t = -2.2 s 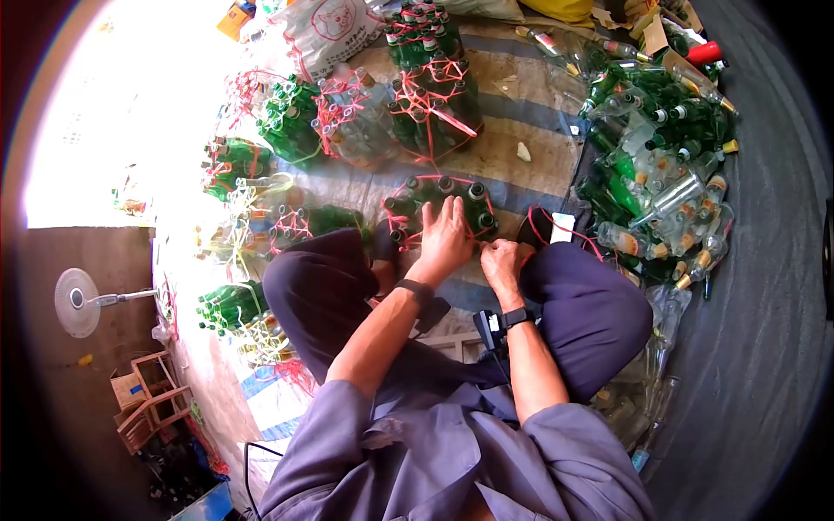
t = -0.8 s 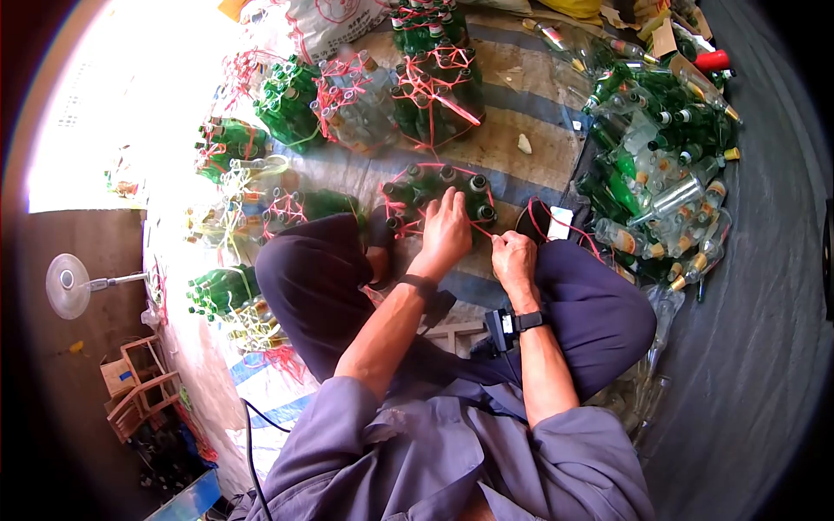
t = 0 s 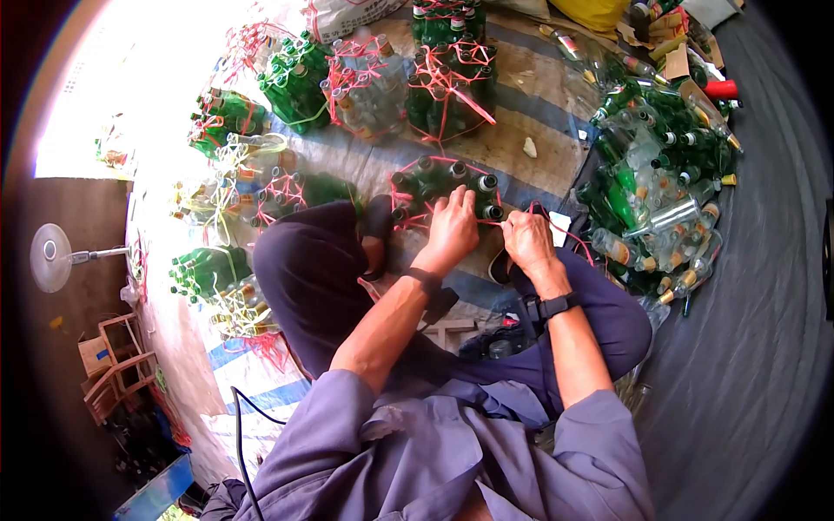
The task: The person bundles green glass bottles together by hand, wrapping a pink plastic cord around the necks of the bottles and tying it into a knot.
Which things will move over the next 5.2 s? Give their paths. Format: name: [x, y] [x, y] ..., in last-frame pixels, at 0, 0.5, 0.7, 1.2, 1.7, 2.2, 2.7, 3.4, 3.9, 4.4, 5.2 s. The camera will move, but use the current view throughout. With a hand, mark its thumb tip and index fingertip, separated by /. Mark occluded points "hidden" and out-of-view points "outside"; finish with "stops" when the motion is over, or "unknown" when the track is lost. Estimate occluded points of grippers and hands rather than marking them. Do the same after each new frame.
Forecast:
pink plastic cord: [499, 224] [500, 197] [499, 192] [497, 196] [496, 197] [495, 199] [497, 195] [487, 202] [484, 201] [484, 200] [505, 194]
left hand: [469, 214]/[469, 189] [470, 211]/[470, 189] [470, 211]/[471, 188] [479, 209]/[486, 190] [477, 208]/[488, 202] [478, 206]/[489, 202] [484, 202]/[492, 195] [470, 207]/[463, 201] [458, 199]/[454, 194] [454, 189]/[457, 187] [481, 221]/[508, 188]
right hand: [504, 219]/[512, 226] [503, 191]/[508, 192] [503, 188]/[505, 189] [498, 197]/[495, 199] [497, 199]/[503, 201] [496, 200]/[500, 204] [498, 197]/[501, 200] [499, 201]/[496, 200] [499, 200]/[500, 199] [496, 197]/[499, 199] [507, 191]/[511, 195]

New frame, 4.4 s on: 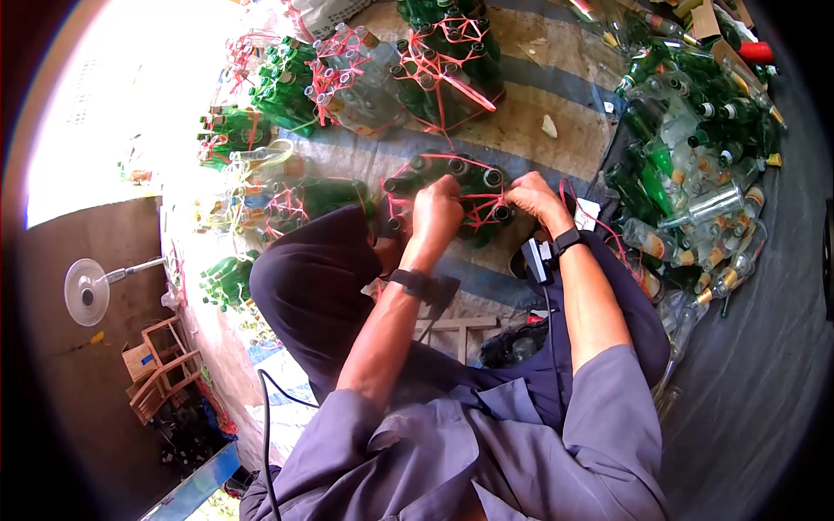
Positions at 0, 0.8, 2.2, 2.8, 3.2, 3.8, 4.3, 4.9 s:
bundle of green glass bottles: [444, 197] [445, 195] [434, 198] [430, 204] [428, 201] [437, 193] [434, 192] [423, 212]
pink plastic cord: [489, 199] [514, 190] [508, 190] [499, 199] [504, 198] [512, 186] [512, 184] [494, 241]
left hand: [452, 192]/[456, 188] [483, 227]/[511, 189] [476, 226]/[491, 199] [419, 235]/[392, 206] [465, 242]/[480, 204] [474, 227]/[493, 196] [473, 225]/[491, 196] [448, 258]/[474, 245]
right hand: [504, 195]/[509, 195] [515, 186]/[522, 190] [511, 173]/[526, 178] [505, 189]/[519, 191] [512, 191]/[527, 190] [521, 177]/[531, 178] [522, 172]/[532, 173] [500, 238]/[515, 237]

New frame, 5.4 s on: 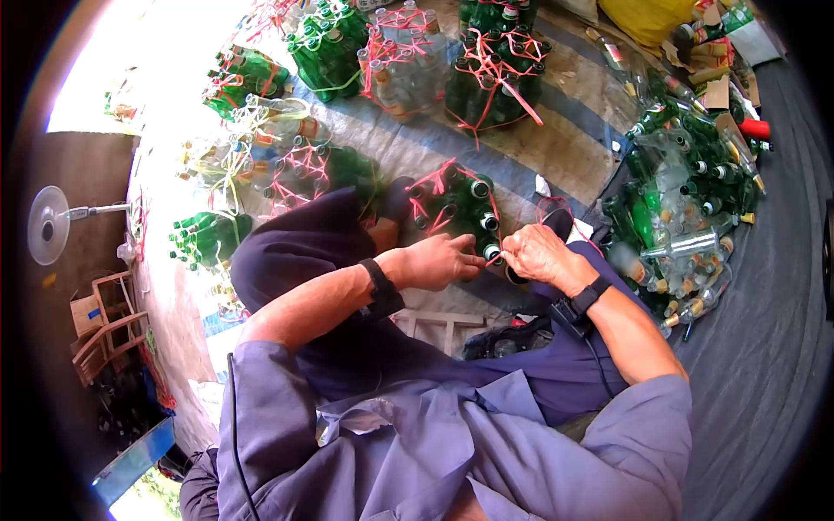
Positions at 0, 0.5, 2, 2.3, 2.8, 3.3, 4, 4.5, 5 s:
pink plastic cord: [496, 258] [502, 240] [500, 233] [500, 231] [489, 244] [482, 246] [485, 237] [501, 228] [497, 233]
left hand: [451, 272]/[475, 270] [446, 271]/[478, 267] [487, 251]/[491, 246] [484, 248]/[484, 242] [472, 251]/[466, 246] [457, 251]/[451, 247] [452, 235]/[451, 230] [493, 264]/[504, 244] [470, 305]/[480, 294]
right hand: [505, 250]/[518, 254] [511, 232]/[521, 234] [504, 229]/[509, 229] [508, 224]/[515, 225] [503, 232]/[506, 229] [501, 235]/[505, 231] [508, 227]/[511, 226] [509, 222]/[518, 224] [506, 219]/[511, 220]

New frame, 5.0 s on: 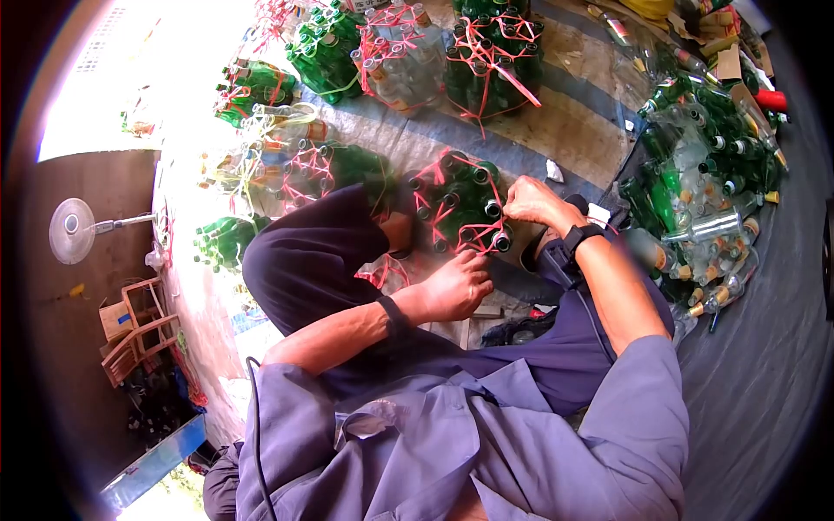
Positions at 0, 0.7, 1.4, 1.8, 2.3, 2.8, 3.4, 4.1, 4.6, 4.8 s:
pink plastic cord: [502, 221] [506, 216] [514, 210] [500, 214] [472, 214] [484, 200] [495, 190] stops
left hand: [472, 295]/[483, 284] [492, 252]/[509, 228] [487, 244]/[499, 227] [484, 250]/[498, 229] [483, 248]/[498, 229] [480, 250]/[496, 228] [480, 245]/[497, 227] [484, 222]/[480, 214] [487, 217]/[484, 208] [486, 218]/[483, 207]
right hand: [510, 206]/[516, 207] [508, 201]/[517, 204] [518, 184]/[528, 185] [511, 202]/[526, 201] [469, 206]/[474, 205] [481, 190]/[487, 190] [501, 181]/[501, 182] stops

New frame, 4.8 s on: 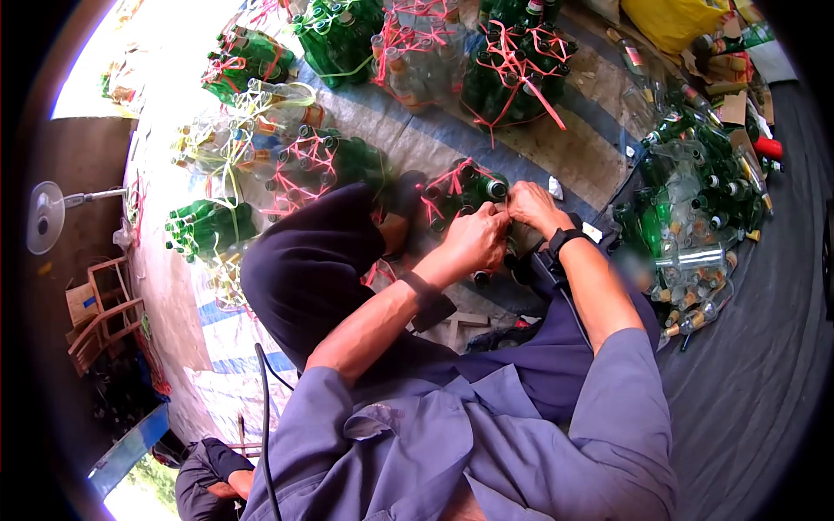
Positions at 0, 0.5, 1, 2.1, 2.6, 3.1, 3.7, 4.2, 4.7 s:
bundle of green glass bottles: [468, 216] [472, 219] [477, 224] [478, 224] [481, 223] [486, 225] [480, 217] [471, 213] [473, 217]
pink plastic cord: [507, 206] [503, 210] [491, 218] [492, 212] [494, 211] [507, 209] [509, 198] stops
left hand: [502, 237]/[500, 225] [491, 232]/[488, 219] [466, 217]/[461, 216] [455, 203]/[457, 198] [457, 202]/[457, 197] [484, 228]/[496, 205] [507, 250]/[518, 216] [504, 246]/[505, 217] [503, 247]/[502, 217]
right hand: [509, 199]/[513, 199] [504, 206]/[506, 202] [508, 208]/[507, 206] [515, 198]/[515, 198] [516, 197]/[514, 196] [518, 196]/[519, 196] [511, 187]/[522, 194] [524, 175]/[530, 178] [516, 187]/[535, 196]

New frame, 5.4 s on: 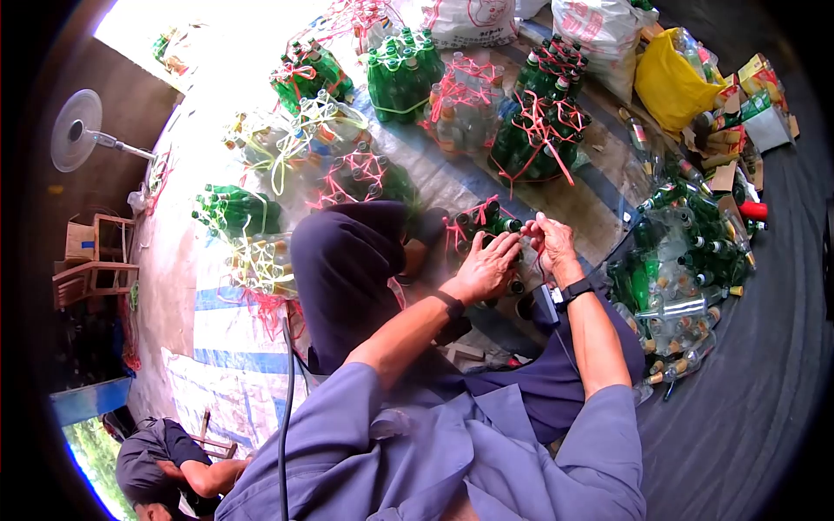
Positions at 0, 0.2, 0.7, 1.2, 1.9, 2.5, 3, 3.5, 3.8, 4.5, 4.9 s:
bundle of green glass bottles: [487, 246] [487, 248] [485, 251] [486, 253] [495, 249] [509, 255] [510, 255] [503, 253] stops
pink plastic cord: [526, 234] [524, 239] [518, 240] [520, 242] [516, 263] [513, 280] [511, 286] [510, 299] [504, 303] [505, 297] [511, 299]
left hand: [512, 271]/[518, 240] [509, 273]/[516, 242] [475, 271]/[458, 250] [486, 278]/[469, 264] [467, 240]/[455, 224] [504, 226]/[501, 210] [502, 234]/[499, 224] [513, 299]/[508, 295] [504, 304]/[505, 297] [503, 323]/[502, 316] [499, 326]/[505, 311]
right hand: [538, 210]/[534, 223] [538, 206]/[535, 222] [527, 202]/[528, 216] [527, 211]/[530, 224] [519, 257]/[519, 274] [500, 283]/[504, 295] [501, 302]/[501, 308] [507, 317]/[505, 315] [495, 326]/[492, 334] [510, 293]/[503, 291] [513, 294]/[509, 297]

